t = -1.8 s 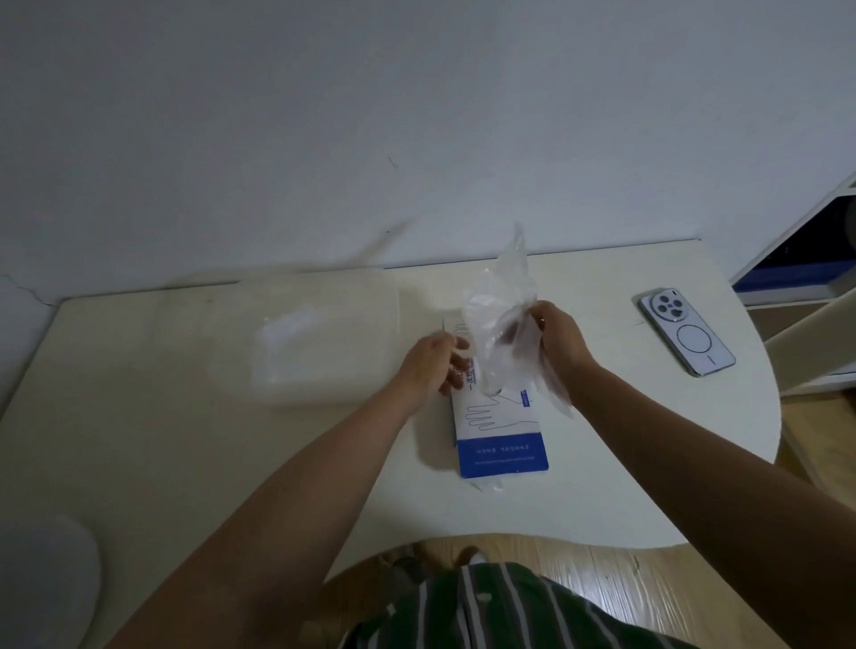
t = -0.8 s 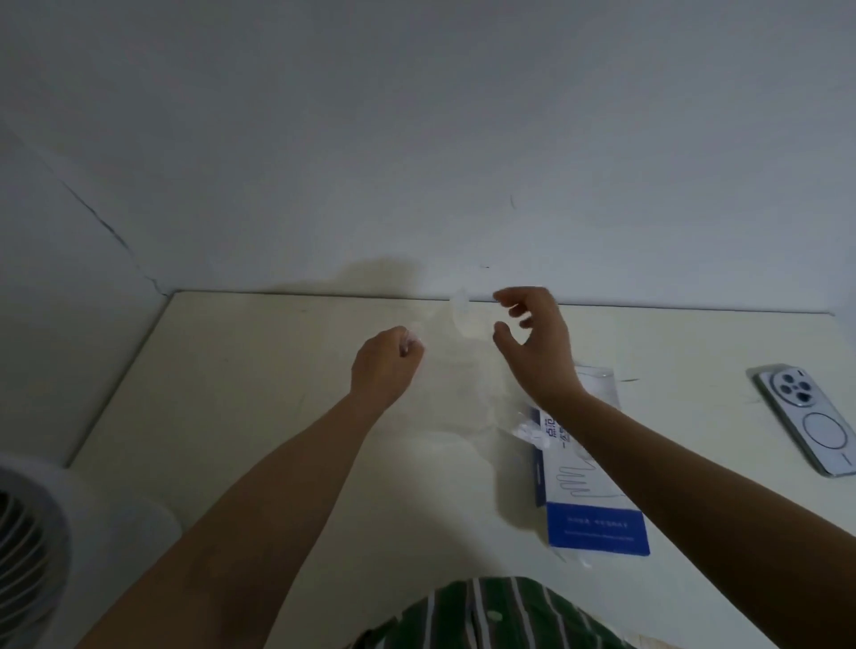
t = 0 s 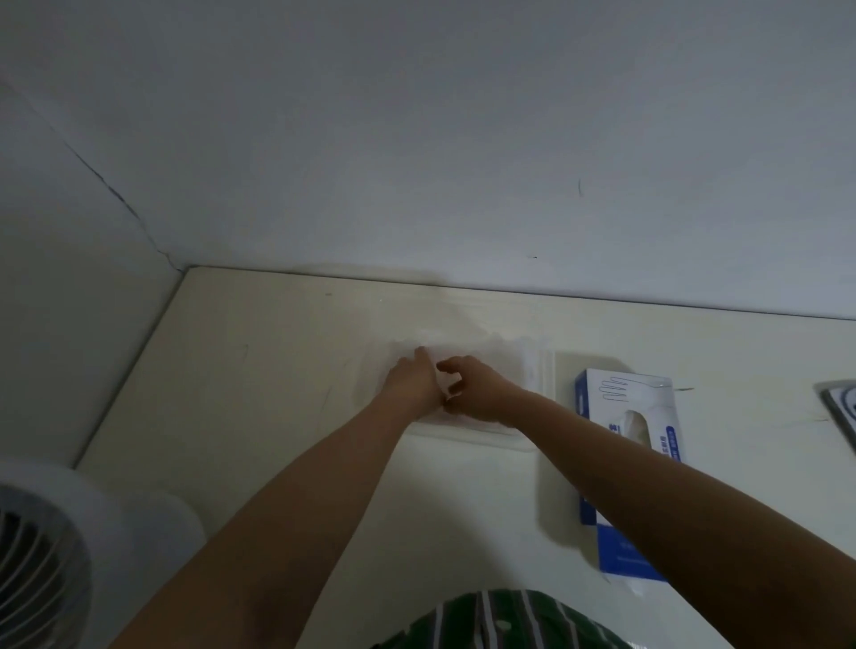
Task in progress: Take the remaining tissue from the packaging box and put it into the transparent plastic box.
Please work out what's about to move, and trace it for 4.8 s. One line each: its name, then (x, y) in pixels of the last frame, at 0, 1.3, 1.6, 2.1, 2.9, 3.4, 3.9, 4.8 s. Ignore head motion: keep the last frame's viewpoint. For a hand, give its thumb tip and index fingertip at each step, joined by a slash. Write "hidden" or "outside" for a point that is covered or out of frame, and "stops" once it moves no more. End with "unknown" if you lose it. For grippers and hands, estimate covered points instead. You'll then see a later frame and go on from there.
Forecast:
thin translucent plastic glove: hidden hidden (613, 443) (644, 435) (651, 407) (560, 403) (474, 378) (472, 372)
left hand: (443, 392)/(421, 358) (634, 399)/(632, 398) (620, 470)/(612, 438) (607, 482)/(601, 434) (597, 348)/(597, 353) (509, 341)/(511, 353) (413, 339)/(420, 346) (449, 383)/(444, 354)
right hand: (451, 408)/(442, 362) (635, 419)/(633, 427) (624, 449)/(632, 442) (671, 397)/(664, 413) (672, 377)/(644, 397) (571, 383)/(563, 362) (539, 310)/(542, 273) (462, 411)/(449, 368)

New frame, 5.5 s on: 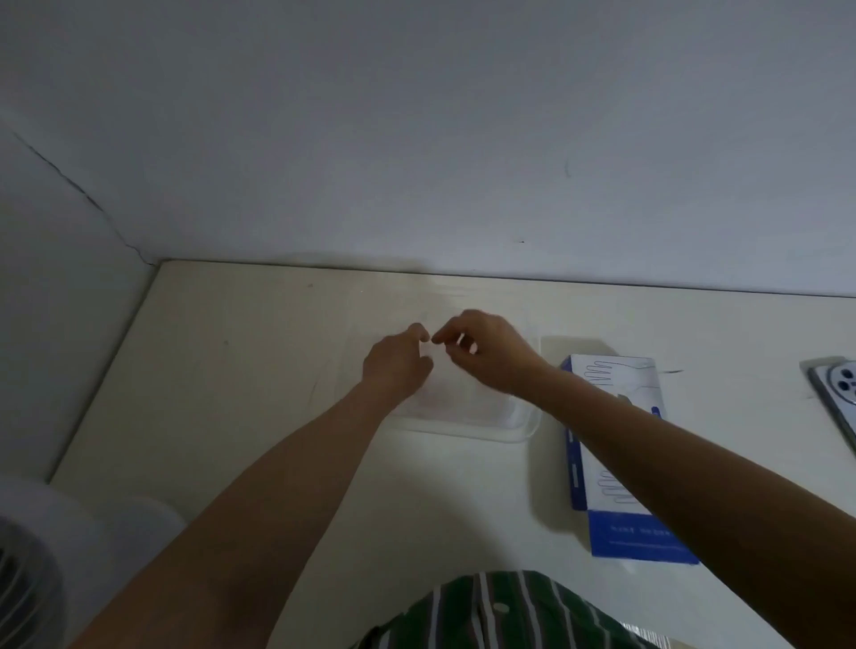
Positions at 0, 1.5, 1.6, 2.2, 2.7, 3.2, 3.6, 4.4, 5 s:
thin translucent plastic glove: hidden (671, 415) (671, 406) (555, 388) (472, 377) (442, 388) (436, 377) (437, 378) hidden
left hand: (426, 354)/(422, 335) (617, 451)/(597, 410) (618, 430)/(602, 402) (520, 346)/(530, 351) (435, 330)/(445, 345) (399, 339)/(398, 338) (391, 344)/(405, 320) (432, 394)/(402, 346) (577, 348)/(572, 349)
right hand: (450, 344)/(434, 335) (723, 382)/(710, 381) (726, 375)/(709, 378) (601, 347)/(592, 364) (496, 350)/(485, 308) (439, 352)/(418, 364) (447, 393)/(432, 339) (454, 409)/(454, 341) (597, 368)/(588, 375)

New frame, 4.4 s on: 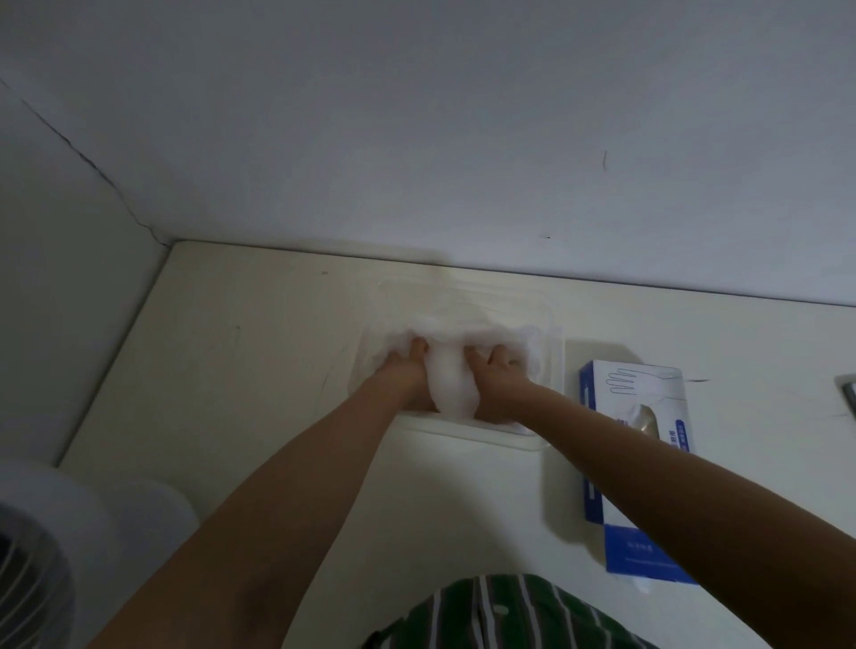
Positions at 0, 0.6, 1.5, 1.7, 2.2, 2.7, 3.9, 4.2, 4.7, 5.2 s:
thin translucent plastic glove: hidden hidden (660, 447) (696, 420) (659, 400) (554, 351) (452, 368) (449, 370) hidden hidden
left hand: (446, 391)/(417, 340) (606, 356)/(600, 357) (614, 470)/(600, 428) (618, 466)/(598, 429) (637, 341)/(631, 363) (483, 314)/(474, 335) (416, 389)/(417, 340) (416, 383)/(424, 337) (513, 316)/(505, 302) (625, 451)/(620, 452)
right hand: (468, 408)/(471, 337) (624, 376)/(613, 382) (675, 412)/(673, 423) (756, 389)/(740, 403) (705, 373)/(676, 377) (658, 303)/(629, 295) (467, 383)/(480, 329) (458, 400)/(481, 333) (568, 326)/(552, 330) (627, 445)/(641, 431)

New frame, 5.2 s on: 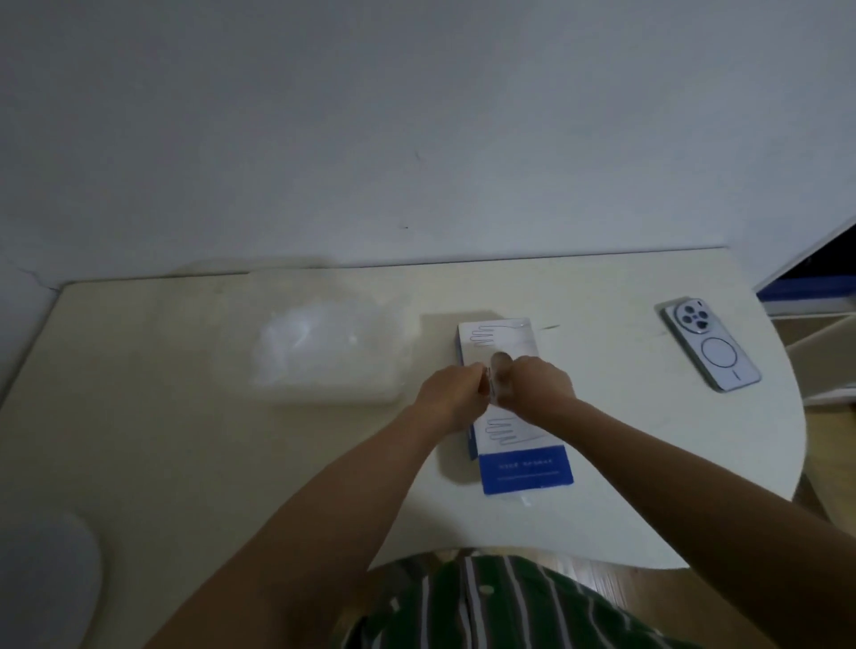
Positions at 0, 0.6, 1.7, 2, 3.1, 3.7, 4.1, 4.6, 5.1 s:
thin translucent plastic glove: (492, 383) (509, 368) (421, 328) (394, 334) (339, 353) (337, 349) hidden hidden hidden
left hand: (484, 386)/(480, 388) (480, 404)/(475, 385) (391, 298)/(402, 306) (338, 294)/(349, 307) (321, 362)/(311, 336) (311, 369)/(310, 332) (409, 295)/(407, 294) (491, 408)/(486, 385) (493, 415)/(484, 384)
right hand: (491, 385)/(502, 371) (527, 334)/(524, 343) (456, 310)/(439, 320) (389, 282)/(416, 257) (345, 379)/(347, 334) (343, 374)/(348, 334) (436, 301)/(423, 306) (497, 388)/(507, 388) (507, 374)/(508, 376)

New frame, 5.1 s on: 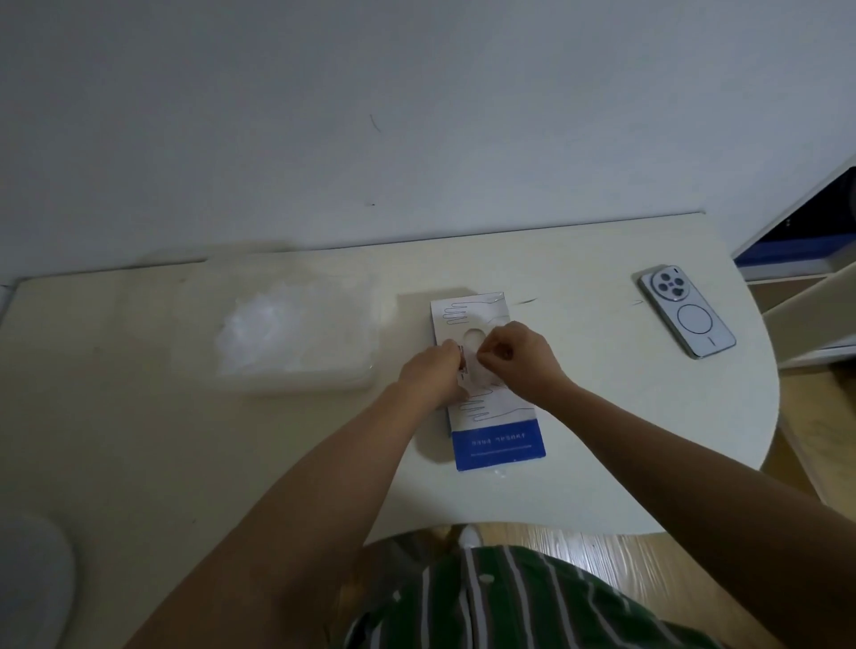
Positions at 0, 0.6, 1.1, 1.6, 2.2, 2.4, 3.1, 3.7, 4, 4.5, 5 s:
thin translucent plastic glove: (477, 367) (493, 340) (438, 324) (346, 304) (304, 341) (297, 336) (309, 333) hidden hidden hidden hidden
thin translucent plastic glove: hidden hidden hidden hidden hidden hidden hidden hidden hidden (472, 362) (504, 304)
left hand: (468, 393)/(459, 363) (418, 274)/(447, 306) (385, 294)/(383, 287) (322, 276)/(331, 285) (250, 300)/(253, 311) (246, 325)/(250, 302) (301, 370)/(288, 332) (282, 315)/(283, 312) (396, 286)/(395, 291) (468, 363)/(460, 357) (455, 357)/(456, 358)
right hand: (480, 351)/(482, 353) (500, 291)/(492, 300) (439, 261)/(431, 274) (375, 270)/(367, 285) (274, 296)/(249, 307) (316, 339)/(302, 307) (315, 325)/(321, 299) (305, 303)/(295, 303) (443, 295)/(432, 299) (474, 370)/(482, 363) (535, 253)/(523, 259)

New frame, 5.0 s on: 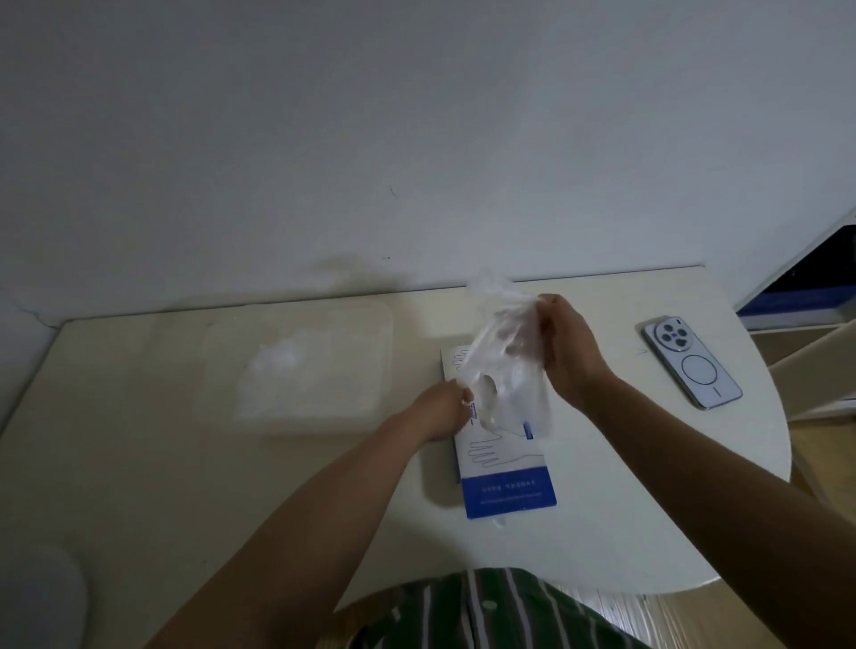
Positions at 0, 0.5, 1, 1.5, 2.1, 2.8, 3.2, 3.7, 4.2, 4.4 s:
thin translucent plastic glove: (508, 355) (470, 382) (424, 381) (363, 374) (330, 375) (320, 381) (323, 383) hidden hidden hidden
left hand: (463, 403)/(463, 404) (431, 349)/(429, 346) (377, 349)/(392, 348) (322, 340)/(324, 349) (281, 348)/(286, 331) (297, 384)/(283, 353) (314, 412)/(296, 368) (296, 347)/(298, 351) (468, 384)/(466, 373) (474, 425)/(464, 403)
right hand: (537, 308)/(526, 313) (465, 338)/(451, 362) (429, 358)/(430, 358) (376, 341)/(380, 348) (339, 337)/(339, 346) (327, 401)/(335, 372) (332, 415)/(331, 355) (320, 331)/(314, 335) (479, 394)/(485, 402) (480, 409)/(488, 406)

